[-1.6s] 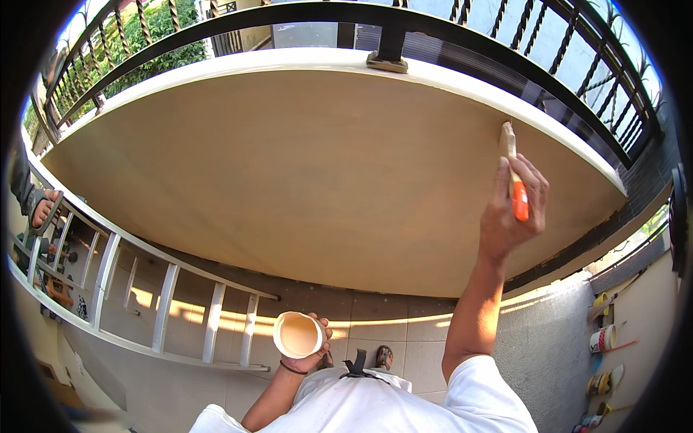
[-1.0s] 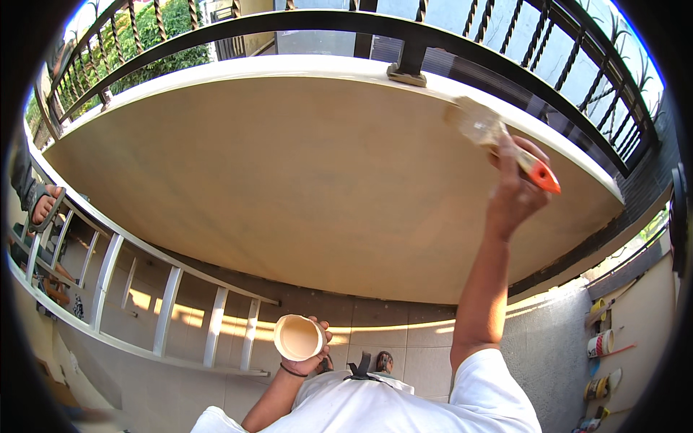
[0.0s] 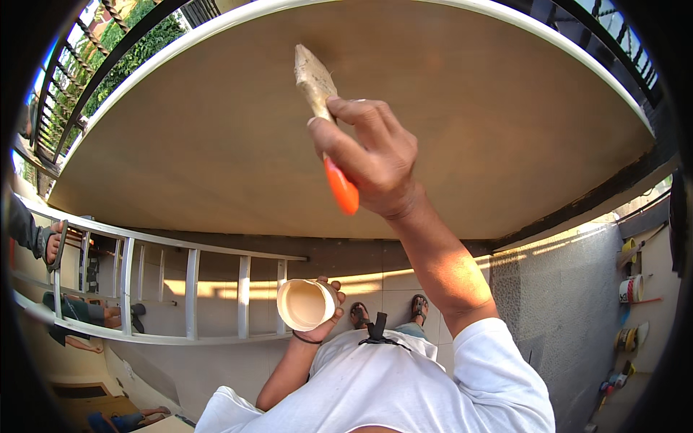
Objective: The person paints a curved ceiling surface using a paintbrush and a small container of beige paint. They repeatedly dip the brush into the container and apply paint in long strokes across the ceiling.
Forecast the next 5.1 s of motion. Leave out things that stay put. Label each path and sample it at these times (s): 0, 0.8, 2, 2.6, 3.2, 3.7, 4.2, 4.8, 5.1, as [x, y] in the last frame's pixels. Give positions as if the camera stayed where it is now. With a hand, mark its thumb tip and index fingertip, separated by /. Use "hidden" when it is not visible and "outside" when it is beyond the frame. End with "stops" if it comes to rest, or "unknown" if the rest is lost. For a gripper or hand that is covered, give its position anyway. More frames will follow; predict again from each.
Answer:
paintbrush with orange-tipped handle: [325, 121] [246, 114] [558, 153] [514, 163] [434, 173] [554, 181] [527, 209] [500, 288] [470, 291]
small white paint cup: [306, 304] [294, 319] [314, 319] [321, 320] [342, 317] [352, 314] [386, 293] [423, 285] [428, 287]
left hand: [294, 289]/[321, 278] [283, 305]/[307, 292] [302, 303]/[331, 294] [313, 302]/[340, 294] [335, 297]/[363, 291] [347, 296]/[373, 290] [379, 278]/[400, 273] [404, 263]/[430, 263] [406, 264]/[430, 266]
right hand: [344, 126]/[336, 111] [257, 123]/[245, 116] [547, 146]/[553, 148] [508, 167]/[511, 165] [439, 184]/[444, 181] [543, 178]/[547, 178] [541, 217]/[544, 207] [502, 287]/[510, 277] [463, 291]/[471, 284]

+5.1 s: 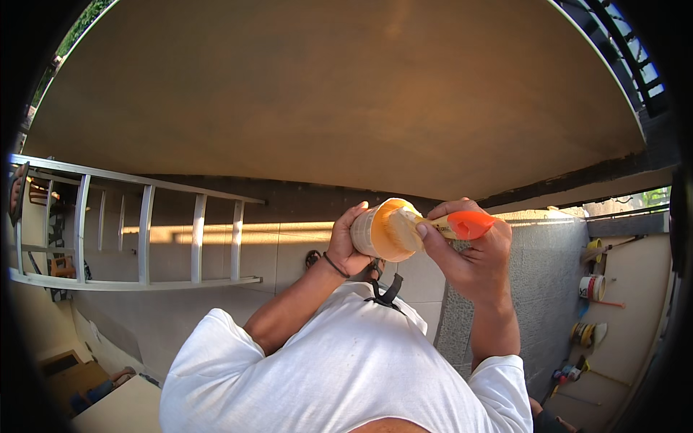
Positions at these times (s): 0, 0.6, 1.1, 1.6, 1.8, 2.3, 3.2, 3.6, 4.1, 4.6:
paintbrush with orange-tipped handle: [433, 227] [457, 218] [437, 220] [469, 221] [473, 226] [474, 237] [474, 227] [521, 179] [562, 152] [486, 117]
small white paint cup: [386, 231] [386, 230] [391, 229] [388, 226] [387, 226] [392, 226] [409, 220] [417, 200] [369, 237] [361, 249]
left hand: [363, 202]/[389, 207] [365, 202]/[390, 208] [370, 199]/[396, 207] [367, 201]/[389, 205] [366, 202]/[390, 203] [372, 202]/[396, 204] [389, 194]/[418, 198] [406, 183]/[434, 190] [365, 210]/[396, 212] [361, 221]/[388, 218]
right hand: [425, 227]/[434, 219] [457, 211]/[464, 205] [431, 220]/[440, 215] [495, 214]/[495, 207] [506, 220]/[506, 213] [504, 249]/[506, 233] [508, 229]/[496, 222] [538, 199]/[536, 197] [554, 148]/[562, 153] [481, 130]/[495, 124]

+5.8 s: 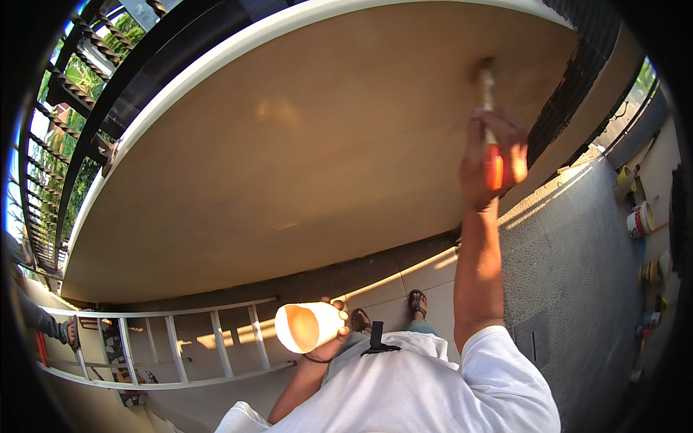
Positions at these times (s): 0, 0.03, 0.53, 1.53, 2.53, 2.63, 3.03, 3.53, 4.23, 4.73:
paintbrush with orange-tipped handle: [489, 126] [459, 123] [565, 95] [570, 92] [547, 113] [532, 128] [538, 137] [419, 173] [471, 136] [478, 152]
small white paint cup: [307, 327] [312, 325] [346, 316] [364, 298] [362, 302] [363, 303] [364, 303] [362, 304] stops
left hand: [300, 310]/[324, 299] [304, 310]/[328, 299] [334, 301]/[361, 287] [358, 281]/[384, 270] [357, 284]/[382, 273] stops
right hand: [472, 120]/[478, 114] [445, 120]/[450, 113] [564, 91]/[573, 94] [559, 92]/[571, 86] [537, 113]/[545, 109] [524, 132]/[534, 126] [530, 134]/[539, 130] [413, 196]/[418, 181] [461, 155]/[467, 138] [472, 170]/[477, 156]

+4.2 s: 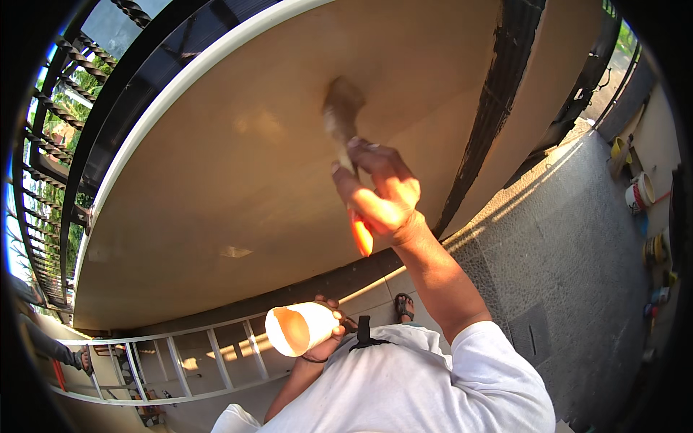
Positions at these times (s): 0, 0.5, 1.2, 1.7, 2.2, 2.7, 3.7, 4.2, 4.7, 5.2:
paintbrush with orange-tipped handle: [350, 165] [377, 174] [467, 136] [452, 140] [474, 138] [474, 133] [354, 183] [288, 207] [408, 176] [272, 212]
small white paint cup: [300, 329] [301, 328] [305, 325] [305, 326] [305, 326] [303, 326] [278, 350] [245, 367] stops
left hand: [294, 310]/[317, 298] [298, 309]/[320, 299] [303, 304]/[325, 296] [302, 304]/[324, 297] [303, 307]/[323, 295] [301, 303]/[324, 295] [274, 333]/[293, 326] [242, 350]/[255, 345] stops
right hand: [346, 185]/[337, 172] [376, 194]/[372, 181] [455, 138]/[460, 129] [444, 139]/[447, 137] [462, 140]/[467, 136] [463, 132]/[467, 130] [344, 188]/[340, 180] [290, 211]/[292, 209] [399, 174]/[406, 173] [265, 223]/[258, 216]

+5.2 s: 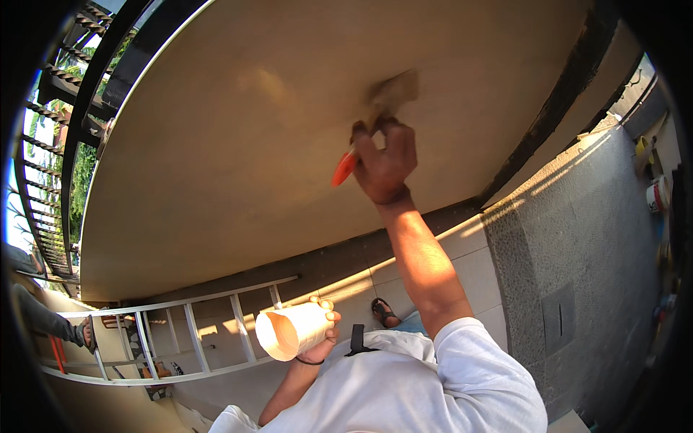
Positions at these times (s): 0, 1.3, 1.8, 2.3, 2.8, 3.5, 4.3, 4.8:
paintbrush with orange-tipped handle: [374, 126] [571, 115] [526, 118] [535, 114] [557, 104] [567, 108] [524, 113] [271, 179]
small white paint cup: [291, 331] [311, 314] [340, 303] [359, 297] [376, 283] [382, 285] [312, 335] [280, 350]
left hand: [291, 307]/[311, 300] [315, 290]/[335, 283] [341, 275]/[369, 270] [358, 268]/[387, 262] [375, 254]/[405, 249] [379, 256]/[411, 250] [304, 319]/[321, 306] [271, 335]/[284, 324]
right hand: [358, 142]/[357, 127] [555, 105]/[566, 105] [515, 120]/[525, 117] [525, 118]/[534, 111] [547, 101]/[552, 96] [557, 103]/[562, 98] [506, 108]/[511, 109] [270, 188]/[264, 186]

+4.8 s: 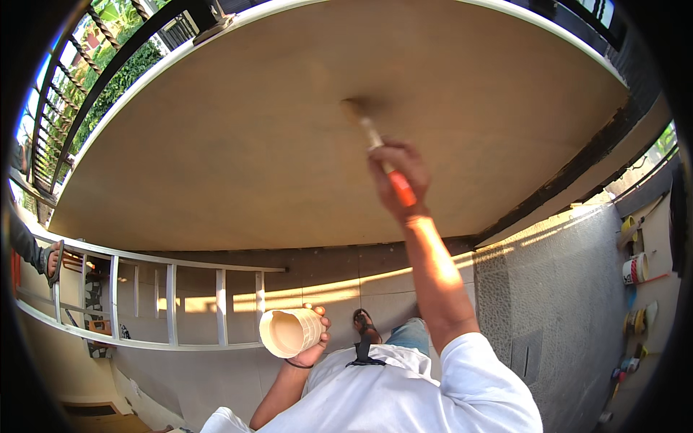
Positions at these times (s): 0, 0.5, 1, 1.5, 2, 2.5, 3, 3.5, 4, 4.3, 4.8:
paintbrush with orange-tipped handle: [379, 149] [497, 64] [556, 75] [451, 48] [353, 56] [265, 66] [175, 143] [345, 113] [182, 242] [187, 267] [204, 274]
small white paint cup: [291, 332] [297, 323] [316, 314] [304, 307] [256, 294] [239, 294] [234, 291] [232, 301] [237, 283] [239, 285] [249, 285]
left hand: [284, 314]/[305, 304] [288, 308]/[311, 300] [311, 301]/[333, 290] [299, 293]/[322, 283] [246, 282]/[268, 274] [230, 281]/[250, 273] [224, 282]/[244, 273] [221, 287]/[238, 280] [217, 279]/[228, 267] [219, 275]/[233, 264] [230, 273]/[239, 269]
right hand: [370, 157]/[373, 153] [488, 58]/[487, 53] [559, 66]/[562, 69] [442, 41]/[441, 38] [348, 59]/[337, 52] [265, 69]/[267, 66] [180, 148]/[164, 148] [339, 106]/[334, 106] [179, 246]/[184, 227] [185, 271]/[186, 261] [203, 278]/[203, 268]

